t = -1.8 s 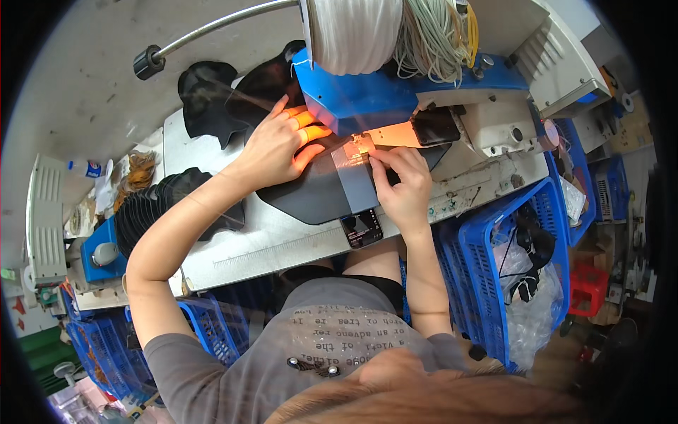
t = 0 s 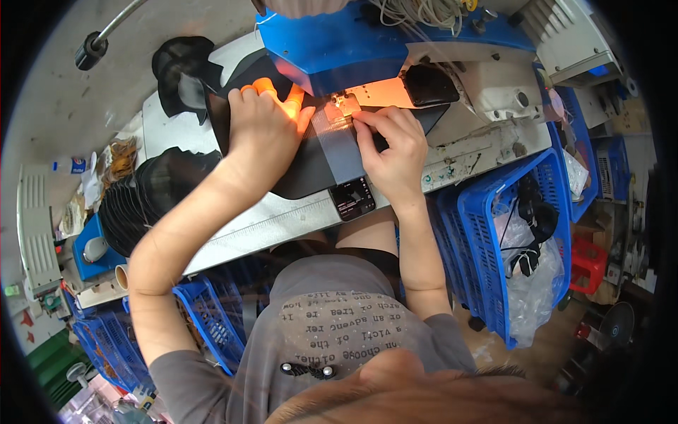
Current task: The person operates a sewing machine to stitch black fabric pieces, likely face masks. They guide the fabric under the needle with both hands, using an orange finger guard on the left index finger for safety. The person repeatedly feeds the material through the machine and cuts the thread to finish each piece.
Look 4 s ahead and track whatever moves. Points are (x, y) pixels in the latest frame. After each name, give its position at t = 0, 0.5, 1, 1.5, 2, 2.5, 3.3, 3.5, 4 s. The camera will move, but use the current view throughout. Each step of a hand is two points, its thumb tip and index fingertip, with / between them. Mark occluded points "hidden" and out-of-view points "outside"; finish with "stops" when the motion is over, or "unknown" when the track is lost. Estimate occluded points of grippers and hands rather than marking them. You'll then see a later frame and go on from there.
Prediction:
black mesh fabric piece: (242, 101) (235, 132) (232, 153) (191, 152) (150, 159) (182, 184) (173, 184) stops
black mesh fabric piece: (185, 76) (185, 76) (185, 76) (185, 76) (185, 76) (185, 76) (188, 80) (193, 92) (240, 111)
left hand: (305, 110)/(287, 103) (310, 105)/(289, 102) (303, 166)/(286, 131) (228, 177)/(220, 153) (150, 162)/(156, 153) (245, 188)/(213, 163) (216, 104)/(215, 101) (201, 85)/(193, 86) (314, 145)/(315, 126)
right hand: (358, 124)/(358, 119) (359, 124)/(360, 119) (360, 123)/(360, 118) (362, 122)/(363, 118) (367, 120)/(366, 114) (367, 120)/(366, 114) (365, 120)/(364, 115) (364, 122)/(363, 119) (339, 130)/(344, 122)

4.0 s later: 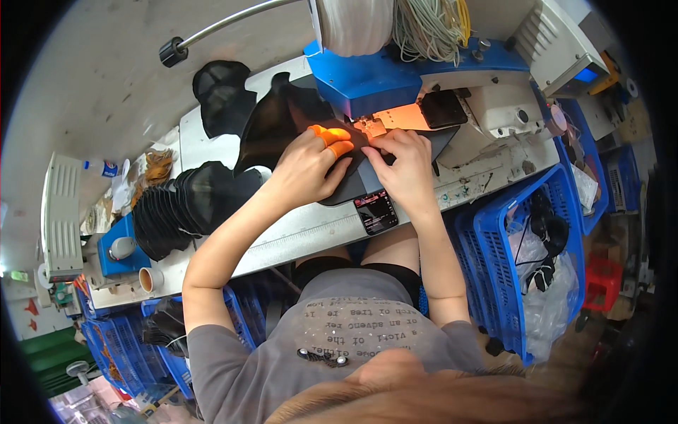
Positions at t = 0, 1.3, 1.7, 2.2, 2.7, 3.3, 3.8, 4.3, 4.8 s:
black mesh fabric piece: (288, 127) (276, 105) (281, 109) (294, 142) (289, 139) (291, 158) (286, 159) (275, 158) (266, 147)
left hand: (346, 162)/(347, 146) (322, 142)/(333, 126) (322, 141)/(330, 125) (341, 149)/(339, 131) (330, 139)/(328, 121) (346, 135)/(333, 119) (340, 183)/(326, 146) (289, 182)/(292, 168) (267, 162)/(274, 153)
right hand: (368, 150)/(372, 143) (386, 148)/(386, 142) (384, 148)/(384, 143) (383, 148)/(383, 144) (383, 150)/(383, 146) (383, 149)/(383, 144) (384, 147)/(384, 143) stops

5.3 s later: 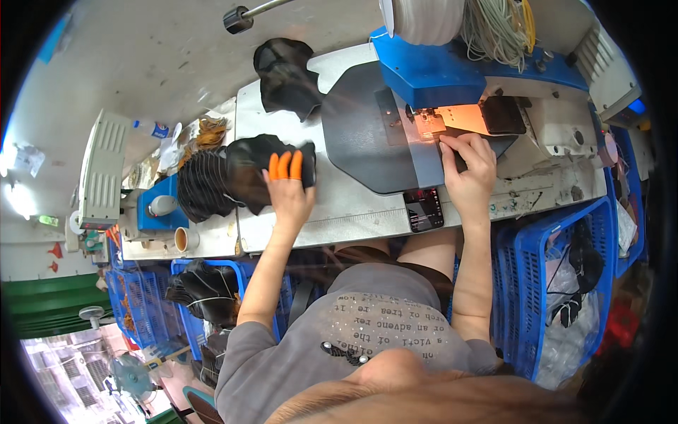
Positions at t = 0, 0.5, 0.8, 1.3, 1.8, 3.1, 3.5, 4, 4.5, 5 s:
black mesh fabric piece: (286, 78) (286, 78) (287, 75) (358, 105) (376, 124) (388, 126) (392, 126) (383, 126) (356, 147) (351, 133)
left hand: (313, 181)/(296, 157) (312, 124)/(306, 99) (299, 92)/(294, 91) (395, 157)/(382, 141) (400, 170)/(404, 162) (396, 166)/(402, 157) (396, 166)/(402, 158) (395, 168)/(402, 157) (399, 186)/(408, 157) (403, 164)/(402, 135)
right hand: (445, 145)/(445, 140) (444, 145)/(444, 140) (443, 144)/(443, 140) (442, 150)/(443, 146) (465, 189)/(459, 182) (507, 225)/(511, 240) (510, 228)/(511, 238) (503, 227)/(504, 239) (471, 219)/(476, 228) (423, 146)/(432, 134)

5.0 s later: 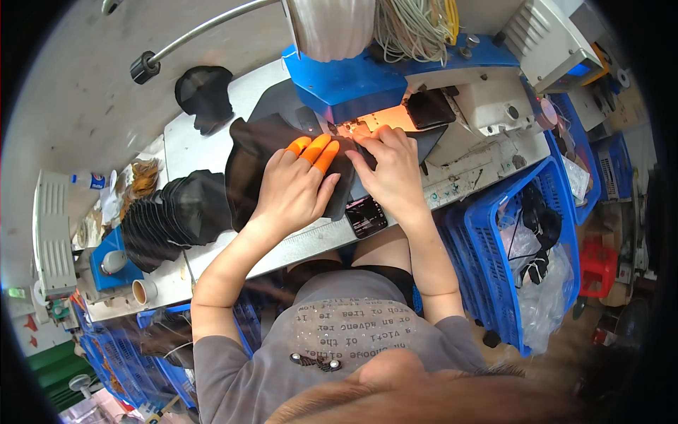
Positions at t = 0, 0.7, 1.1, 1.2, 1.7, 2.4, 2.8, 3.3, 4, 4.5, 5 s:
black mesh fabric piece: (273, 164) (259, 128) (254, 127) (250, 124) (256, 137) (267, 167) (271, 182) (280, 193) (282, 191) (282, 187) (284, 186)
left hand: (334, 178)/(328, 149) (325, 158)/(326, 130) (313, 153)/(317, 129) (310, 153)/(314, 129) (317, 153)/(320, 130) (331, 152)/(326, 131) (326, 183)/(326, 155) (337, 201)/(336, 173) (339, 201)/(338, 174) stops
right hand: (352, 156)/(358, 142) (349, 141)/(350, 129) (364, 152)/(364, 141) (365, 153)/(364, 143) (366, 152)/(363, 144) (364, 151)/(363, 144) (356, 156)/(358, 146) (355, 161)/(357, 158) (355, 156)/(358, 154) stops

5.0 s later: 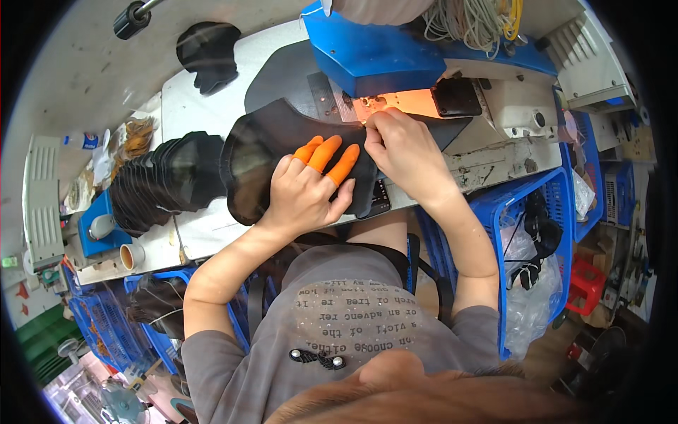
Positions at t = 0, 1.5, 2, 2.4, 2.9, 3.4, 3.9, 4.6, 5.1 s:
left hand: (347, 179)/(351, 149) (360, 152)/(355, 133) (359, 152)/(356, 142) (356, 154)/(351, 148) (359, 156)/(352, 149) (360, 157)/(352, 151) (360, 159)/(354, 150) stops
right hand: (372, 132)/(376, 129) (380, 150)/(381, 140) (377, 157)/(379, 149) (372, 157)/(378, 161) (377, 158)/(379, 151) (376, 158)/(380, 157) (376, 161)/(378, 156) (377, 159)/(378, 151) (382, 166)/(383, 157)

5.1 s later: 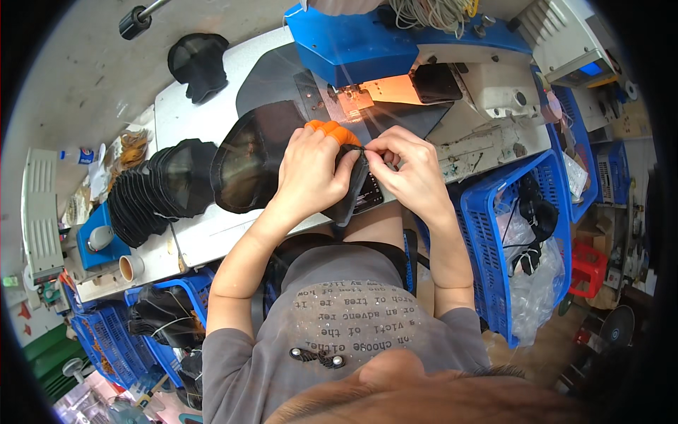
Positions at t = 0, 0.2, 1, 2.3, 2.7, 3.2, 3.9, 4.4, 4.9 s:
black mesh fabric piece: (271, 159) (271, 160) (273, 162) (321, 276) (324, 279) (325, 271) stops
left hand: (352, 155)/(347, 145) (355, 157)/(347, 146) (356, 163)/(351, 154) (356, 258)/(353, 251) (358, 254)/(354, 247) (347, 241)/(346, 239) (348, 240)/(346, 236) (352, 252)/(347, 242) (355, 251)/(352, 244)
right hand: (370, 156)/(370, 147) (365, 154)/(370, 150) (370, 163)/(372, 155) (363, 253)/(364, 247) (363, 250)/(362, 243) (378, 239)/(379, 233) (363, 245)/(364, 238) stops

